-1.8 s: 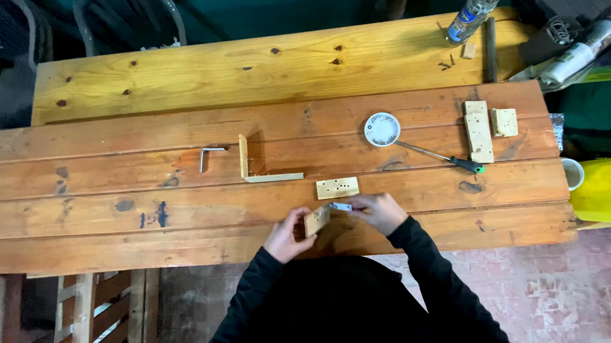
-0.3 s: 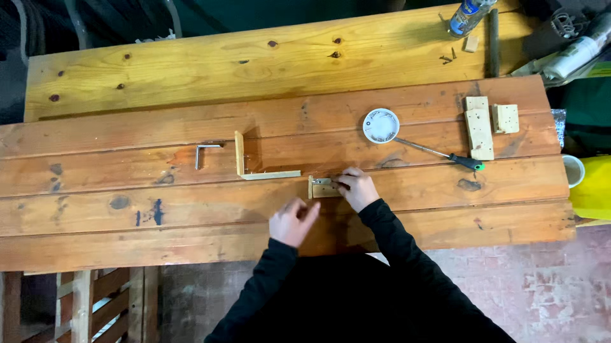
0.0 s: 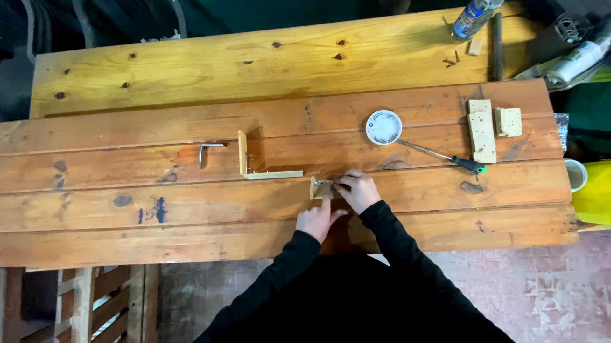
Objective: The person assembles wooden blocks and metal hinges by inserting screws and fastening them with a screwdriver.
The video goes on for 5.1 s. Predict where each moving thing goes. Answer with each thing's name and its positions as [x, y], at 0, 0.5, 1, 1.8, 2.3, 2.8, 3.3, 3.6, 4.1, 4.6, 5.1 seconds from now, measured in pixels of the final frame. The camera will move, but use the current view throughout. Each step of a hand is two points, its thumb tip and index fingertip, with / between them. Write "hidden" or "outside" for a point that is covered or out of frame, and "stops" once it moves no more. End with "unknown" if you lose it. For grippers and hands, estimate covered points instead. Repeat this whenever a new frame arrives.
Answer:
small wooden block with metal bracket: [313, 188] [314, 189] [312, 189] [312, 184] [318, 164] stops
screwdriver with black and green handle: [454, 160] [454, 160] [454, 160] [454, 160] [454, 160] [454, 160] [453, 160] [452, 172] [373, 181] [351, 183] [342, 184]
left hand: [346, 211]/[327, 209] [342, 203]/[328, 182] [342, 204]/[329, 184] [329, 208]/[324, 204] [329, 191]/[334, 179] [332, 192]/[333, 186] stops
right hand: [335, 185]/[338, 183] [373, 131]/[372, 130] [370, 129]/[367, 130] [338, 184]/[338, 183] [335, 187]/[337, 184] [332, 189]/[336, 188] [456, 162]/[462, 161] [456, 182]/[462, 171] [367, 182]/[375, 167] [349, 184]/[354, 166] [338, 187]/[345, 171]

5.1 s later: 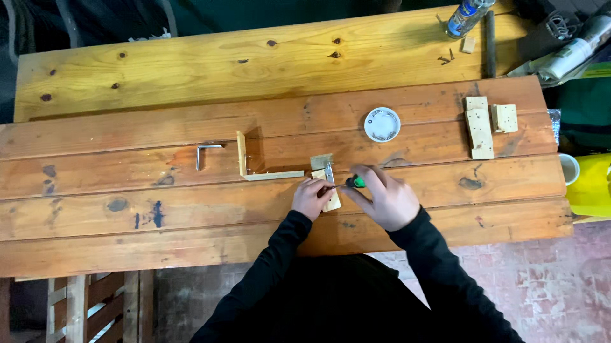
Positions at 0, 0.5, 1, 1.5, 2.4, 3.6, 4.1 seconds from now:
screwdriver with black and green handle: [349, 183] [348, 183] [342, 184] [337, 187] [332, 185] [385, 173] [412, 178]
right hand: [344, 186]/[351, 169] [335, 175]/[364, 172] [335, 177]/[363, 181] [333, 175]/[361, 175] [340, 170]/[361, 172] [404, 175]/[411, 164] [396, 170]/[403, 159]

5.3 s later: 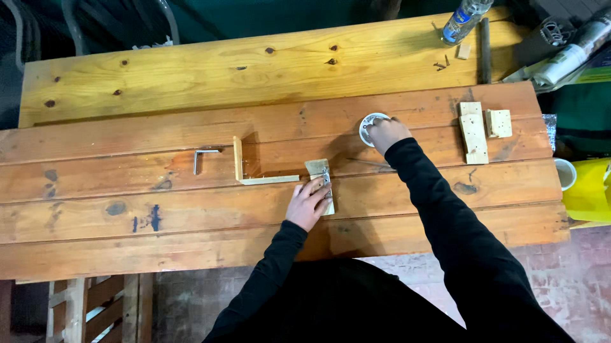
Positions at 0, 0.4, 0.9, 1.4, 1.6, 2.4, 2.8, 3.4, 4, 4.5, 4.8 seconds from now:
screwdriver with black and green handle: [382, 165] [382, 165] [382, 165] [382, 165] [382, 165] [382, 165] [382, 165] [400, 166] [337, 168] [330, 172] [325, 169]
left hand: [331, 199]/[331, 185] [331, 199]/[331, 185] [330, 200]/[330, 188] [331, 200]/[329, 190] [330, 200]/[327, 193] [324, 188]/[325, 180] [327, 183]/[328, 178] stops
right hand: [372, 138]/[371, 132] [372, 132]/[374, 129] [334, 183]/[331, 180] [333, 181]/[334, 180] [332, 180]/[334, 179] [328, 180]/[333, 180] [376, 165]/[382, 164] [404, 176]/[409, 160] [339, 171]/[351, 163] [340, 173]/[345, 166] [333, 170]/[345, 162]

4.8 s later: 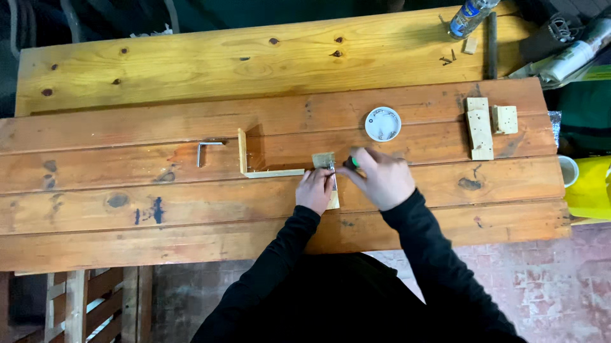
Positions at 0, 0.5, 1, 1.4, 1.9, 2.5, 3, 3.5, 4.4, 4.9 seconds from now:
right hand: [342, 165]/[355, 157] [343, 171]/[364, 160] [337, 172]/[344, 160] [347, 168]/[344, 163] [342, 168]/[346, 163] [338, 169]/[352, 163] [334, 167]/[346, 174] [343, 166]/[345, 168] [339, 169]/[343, 172] [340, 169]/[344, 177]

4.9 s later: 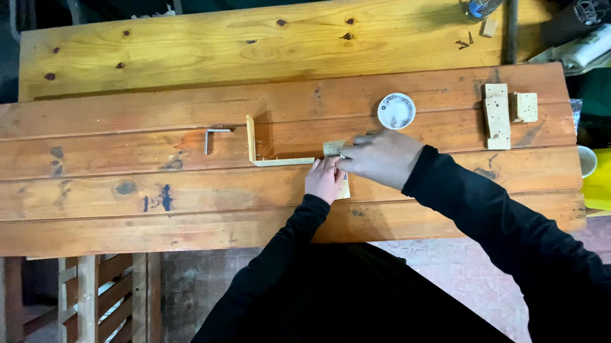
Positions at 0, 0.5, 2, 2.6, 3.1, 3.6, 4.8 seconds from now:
small wooden block with metal bracket: [333, 149] [333, 149] [333, 149] [343, 149] [363, 153] [359, 154] [281, 87]
flat wooden block with holes: [343, 182] [343, 182] [343, 182] [340, 176] [342, 174] [339, 173] [265, 111]
screwdriver with black and green handle: hidden [356, 155] [422, 169] [427, 145] stops
left hand: [341, 167]/[339, 162] [344, 164]/[341, 160] [341, 172]/[340, 159] [352, 201]/[324, 180] [345, 197]/[337, 177] [337, 196]/[334, 181] [266, 132]/[260, 120]
right hand: [355, 158]/[359, 166] [353, 151]/[380, 160] [424, 176]/[430, 168] [353, 153]/[341, 142] [362, 160]/[370, 146] [364, 156]/[364, 150] [290, 94]/[286, 84]

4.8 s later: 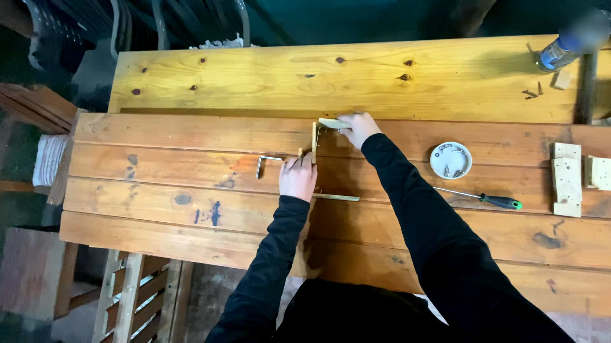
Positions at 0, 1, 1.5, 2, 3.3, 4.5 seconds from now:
small wooden block with metal bracket: [333, 124] [324, 128] [323, 127] [323, 126] [326, 127] [340, 136]
flat wooden block with holes: [314, 143] [307, 147] [305, 147] [306, 145] [305, 147] [318, 155]
left hand: [313, 166]/[310, 154] [302, 151]/[304, 139] [308, 157]/[300, 144] [308, 153]/[303, 139] [304, 152]/[304, 136] [382, 245]/[388, 235]
right hand: [341, 130]/[338, 120] [333, 133]/[329, 124] [332, 132]/[327, 124] [331, 132]/[327, 121] [334, 133]/[333, 123] [543, 200]/[573, 196]

